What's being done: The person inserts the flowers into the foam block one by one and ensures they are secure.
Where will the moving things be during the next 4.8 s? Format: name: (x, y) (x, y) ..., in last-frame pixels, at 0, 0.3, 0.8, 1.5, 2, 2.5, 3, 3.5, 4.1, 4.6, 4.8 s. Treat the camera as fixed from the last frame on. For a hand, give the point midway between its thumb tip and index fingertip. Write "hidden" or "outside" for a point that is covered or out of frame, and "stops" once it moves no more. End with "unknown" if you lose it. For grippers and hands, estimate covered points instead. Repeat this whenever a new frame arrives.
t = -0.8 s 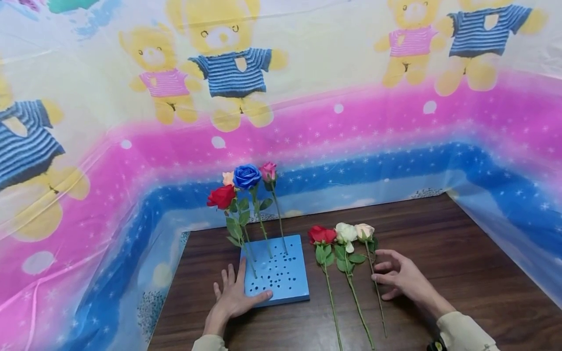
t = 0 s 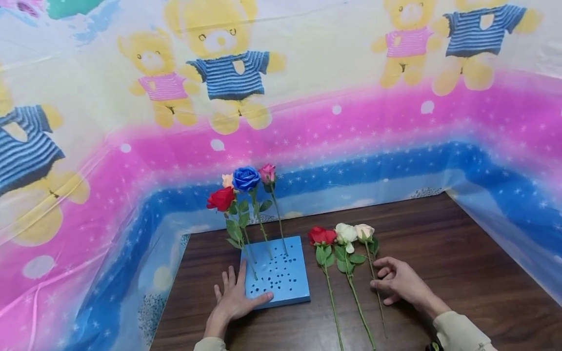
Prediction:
peach rose: (370, 257) (370, 257) (370, 258) (372, 254) (378, 250) (374, 241) (368, 232) (352, 215) (329, 207) (309, 207) (298, 208)
right hand: (362, 269) (362, 273) (362, 273) (366, 273) (368, 272) (364, 259) (358, 251) (342, 236) (320, 226) (299, 227) (290, 229)

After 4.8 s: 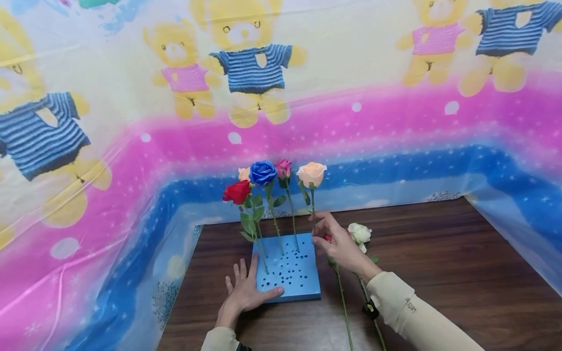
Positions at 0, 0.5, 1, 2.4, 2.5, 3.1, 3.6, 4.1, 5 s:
peach rose: (313, 206) (292, 210) (281, 216) (286, 214) (287, 214) (294, 213) stops
right hand: (304, 226) (285, 230) (276, 234) (274, 240) (275, 238) (282, 235) (288, 235) (303, 230) (338, 232)

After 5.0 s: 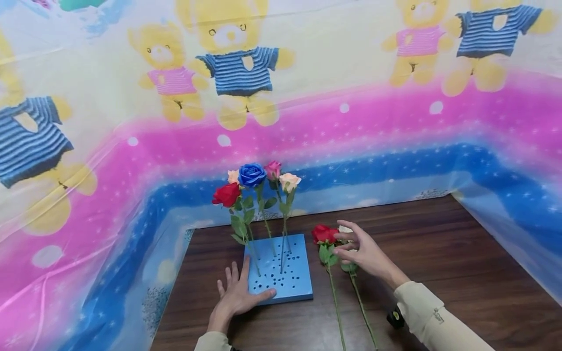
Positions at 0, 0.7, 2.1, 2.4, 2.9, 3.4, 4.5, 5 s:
white rose: (351, 269) (351, 269) (351, 269) (352, 268) (354, 268) (357, 265) (356, 247) (355, 227)
right hand: (328, 232) (347, 245) (345, 276) (345, 281) (347, 282) (348, 279) (344, 260) (341, 247)

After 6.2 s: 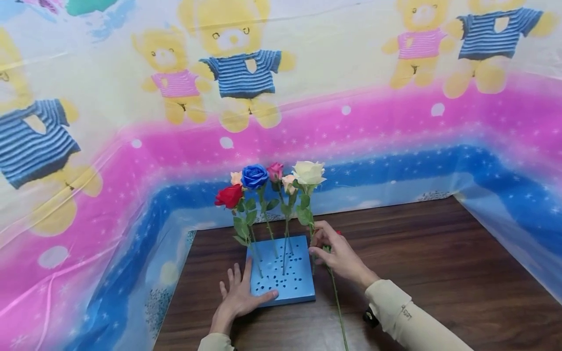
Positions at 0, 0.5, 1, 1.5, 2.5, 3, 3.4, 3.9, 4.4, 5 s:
white rose: (308, 214) (292, 214) (289, 216) (290, 217) stops
right hand: (302, 237) (289, 237) (284, 238) (285, 239) (289, 247) (295, 243) (304, 238) (314, 233) (321, 242) (328, 261)

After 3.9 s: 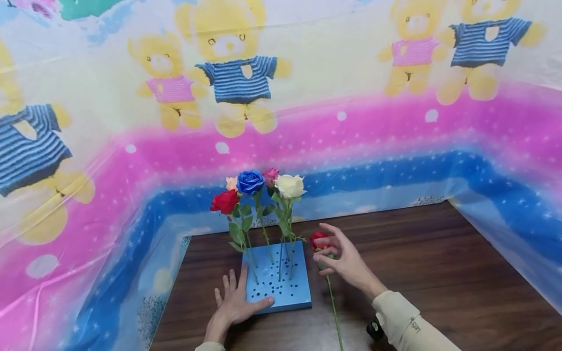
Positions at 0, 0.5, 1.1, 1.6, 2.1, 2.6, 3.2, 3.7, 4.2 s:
red rose: (328, 278) (328, 278) (328, 278) (328, 278) (328, 278) (328, 277) (330, 278) (332, 273) (331, 267)
right hand: (310, 238) (317, 247) (324, 267) (325, 287) (322, 293) (324, 298) (326, 293) (325, 289) (322, 276)

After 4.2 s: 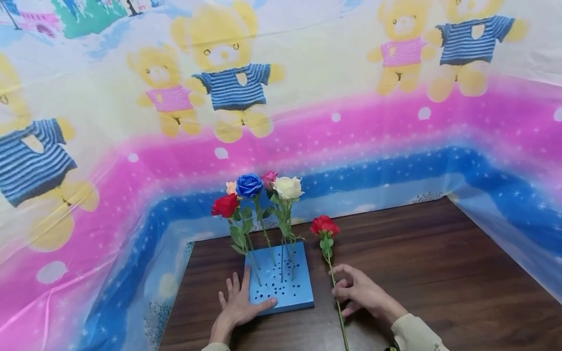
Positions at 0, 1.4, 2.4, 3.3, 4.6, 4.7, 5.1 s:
red rose: (331, 265) (317, 198) (262, 210) (242, 241) stops
right hand: (323, 276) (305, 222) (257, 234) (239, 254) (238, 263) stops

